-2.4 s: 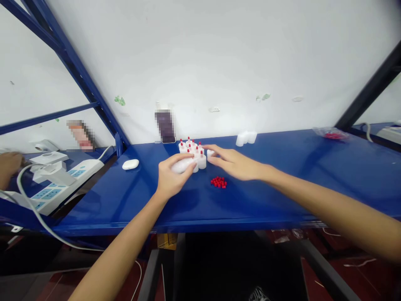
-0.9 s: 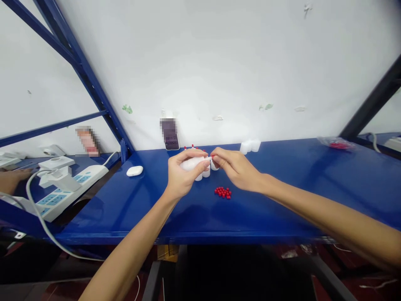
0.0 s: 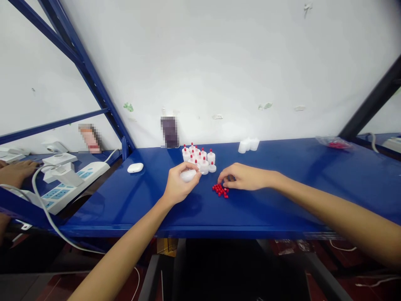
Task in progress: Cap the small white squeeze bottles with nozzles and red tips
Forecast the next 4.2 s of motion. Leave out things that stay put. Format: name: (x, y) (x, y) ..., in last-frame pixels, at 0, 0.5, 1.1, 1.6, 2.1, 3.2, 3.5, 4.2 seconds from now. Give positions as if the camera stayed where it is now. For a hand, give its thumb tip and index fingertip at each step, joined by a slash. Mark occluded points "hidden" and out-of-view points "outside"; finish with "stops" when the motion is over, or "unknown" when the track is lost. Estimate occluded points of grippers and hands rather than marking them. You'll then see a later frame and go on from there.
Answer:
stack of white nozzle caps: (189, 175) (189, 176) (185, 174) (185, 176) (188, 175) (187, 180) (182, 181) (183, 174)
white nozzle cap: hidden hidden (196, 171) (212, 158) (210, 166) hidden hidden hidden
small red tip: hidden (210, 172) (201, 167) (213, 151) (210, 160) hidden hidden hidden
small red tip: hidden hidden hidden hidden hidden (202, 177) (197, 180) (214, 147)
left hand: (200, 173)/(198, 172) (202, 175)/(199, 172) (198, 168)/(196, 171) (195, 170)/(195, 174) (197, 173)/(197, 173) (199, 178)/(194, 178) (194, 176)/(190, 179) (191, 173)/(186, 169)
right hand: (227, 185)/(220, 187) (212, 176)/(211, 174) (201, 170)/(207, 179) (214, 152)/(222, 157) (215, 184)/(220, 185) (199, 180)/(203, 182) (196, 182)/(204, 193) (216, 150)/(223, 155)

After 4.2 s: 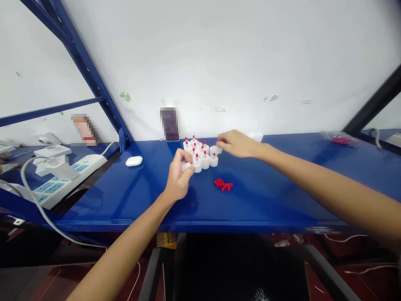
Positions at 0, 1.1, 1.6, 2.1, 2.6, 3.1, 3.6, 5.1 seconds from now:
stack of white nozzle caps: (247, 141) (247, 141) (247, 141) (247, 141) (247, 141) (248, 142) (241, 151) (195, 170)
small red tip: hidden (213, 163) (201, 166) (200, 169) (226, 157) (223, 156) stops
right hand: (220, 144)/(227, 148) (213, 165)/(212, 167) (202, 166)/(202, 167) (199, 170)/(206, 180) (225, 159)/(235, 165) (248, 141)/(245, 134) (232, 157)/(238, 145) (223, 179)/(216, 183)

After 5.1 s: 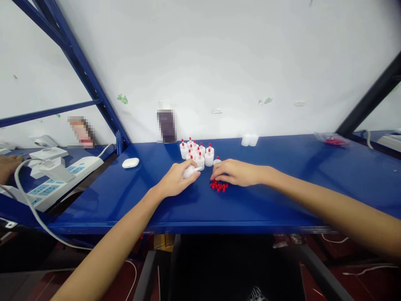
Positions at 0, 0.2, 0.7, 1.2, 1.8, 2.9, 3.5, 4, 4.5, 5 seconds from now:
stack of white nozzle caps: (189, 171) (193, 177) (190, 177) (193, 173) (188, 174) (192, 177) (192, 179) (199, 176) (189, 172) (192, 170)
white nozzle cap: hidden hidden hidden hidden hidden hidden hidden (220, 147) (219, 156) (218, 156)
small red tip: hidden hidden (201, 174) (200, 168) (218, 152) (219, 155) (219, 155) hidden hidden hidden
small red tip: hidden hidden hidden hidden hidden (200, 174) (198, 172) (226, 139) (219, 150) (219, 150)
left hand: (201, 174)/(198, 171) (202, 181)/(199, 176) (198, 181)/(196, 174) (201, 173)/(199, 175) (195, 174)/(193, 176) (197, 177)/(196, 180) (199, 180)/(201, 175) (204, 175)/(203, 180) (190, 177)/(189, 182) (199, 173)/(203, 166)
right hand: (218, 180)/(212, 184) (219, 180)/(215, 181) (203, 176)/(200, 177) (200, 170)/(203, 177) (218, 155)/(224, 161) (202, 177)/(200, 176) (205, 177)/(203, 183) (226, 142)/(233, 152) (217, 150)/(224, 154) (213, 184)/(219, 189)

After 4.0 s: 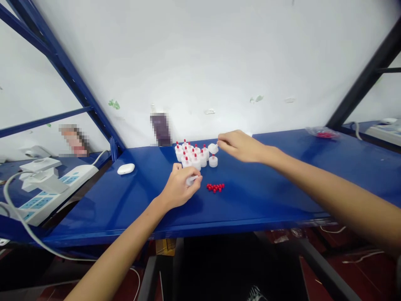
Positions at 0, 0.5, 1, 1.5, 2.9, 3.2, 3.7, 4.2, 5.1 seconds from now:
stack of white nozzle caps: (191, 180) (182, 176) (186, 173) (185, 177) (181, 177) (183, 173) (187, 180) (189, 181) hidden
white nozzle cap: (213, 149) (213, 158) stops
small red tip: (218, 140) (213, 151) stops
small red tip: hidden hidden hidden hidden (189, 172) (205, 161) hidden hidden hidden
small red tip: hidden hidden hidden hidden hidden hidden hidden (199, 175) (201, 156)
left hand: (199, 177)/(198, 182) (185, 180)/(185, 185) (193, 175)/(197, 168) (193, 177)/(192, 172) (189, 178)/(190, 177) (190, 172)/(193, 166) (191, 182)/(196, 175) (191, 184)/(196, 172) (188, 171)/(192, 164)
right hand: (219, 143)/(226, 152) (211, 151)/(218, 155) (208, 185)/(215, 190) (211, 175)/(215, 176) (191, 173)/(193, 180) (205, 165)/(211, 172) (204, 182)/(210, 184) (201, 180)/(201, 181) (200, 161)/(207, 169)

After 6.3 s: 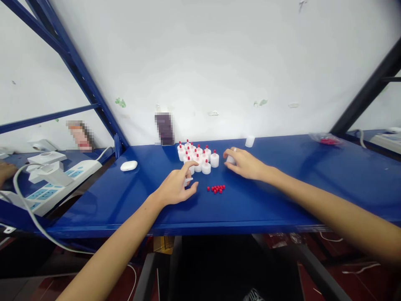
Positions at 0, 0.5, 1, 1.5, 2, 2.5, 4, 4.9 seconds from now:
stack of white nozzle caps: (231, 158) (185, 165) (181, 166) (185, 169) (187, 171) (190, 169) (188, 180) (184, 174)
left hand: (196, 184)/(199, 167) (192, 171)/(179, 148) (190, 167)/(187, 152) (194, 172)/(191, 161) (196, 174)/(194, 164) (199, 171)/(197, 162) (199, 181)/(194, 179) (194, 173)/(192, 171)
right hand: (227, 162)/(224, 159) (175, 172)/(171, 160) (185, 165)/(177, 141) (207, 183)/(211, 187) (201, 164)/(203, 170) (200, 160)/(206, 168) (218, 186)/(217, 191) (199, 167)/(199, 173)

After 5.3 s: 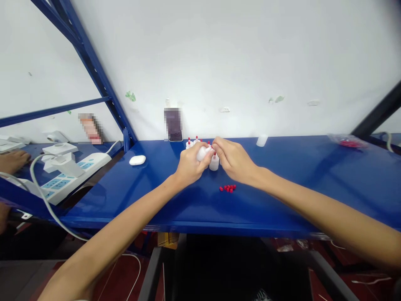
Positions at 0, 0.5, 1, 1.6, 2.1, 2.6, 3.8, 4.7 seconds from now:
stack of white nozzle caps: (203, 154) (196, 161) (205, 165) (208, 168) (211, 161) (204, 163) (214, 163) (214, 160)
small red tip: (214, 148) (234, 159) (227, 163) hidden hidden hidden hidden hidden
small red tip: hidden hidden hidden (221, 165) (221, 155) (226, 150) hidden hidden
left hand: (213, 153)/(210, 150) (203, 160)/(204, 158) (210, 168)/(213, 165) (213, 170)/(215, 168) (217, 158)/(220, 160) (209, 161)/(213, 161) (213, 164)/(221, 160) (210, 160)/(220, 159)
right hand: (213, 147)/(214, 155) (233, 161)/(241, 166) (223, 192)/(219, 189) (219, 169)/(219, 168) (222, 157)/(221, 159) (225, 159)/(229, 163) (218, 166)/(216, 166) (222, 166)/(214, 165)

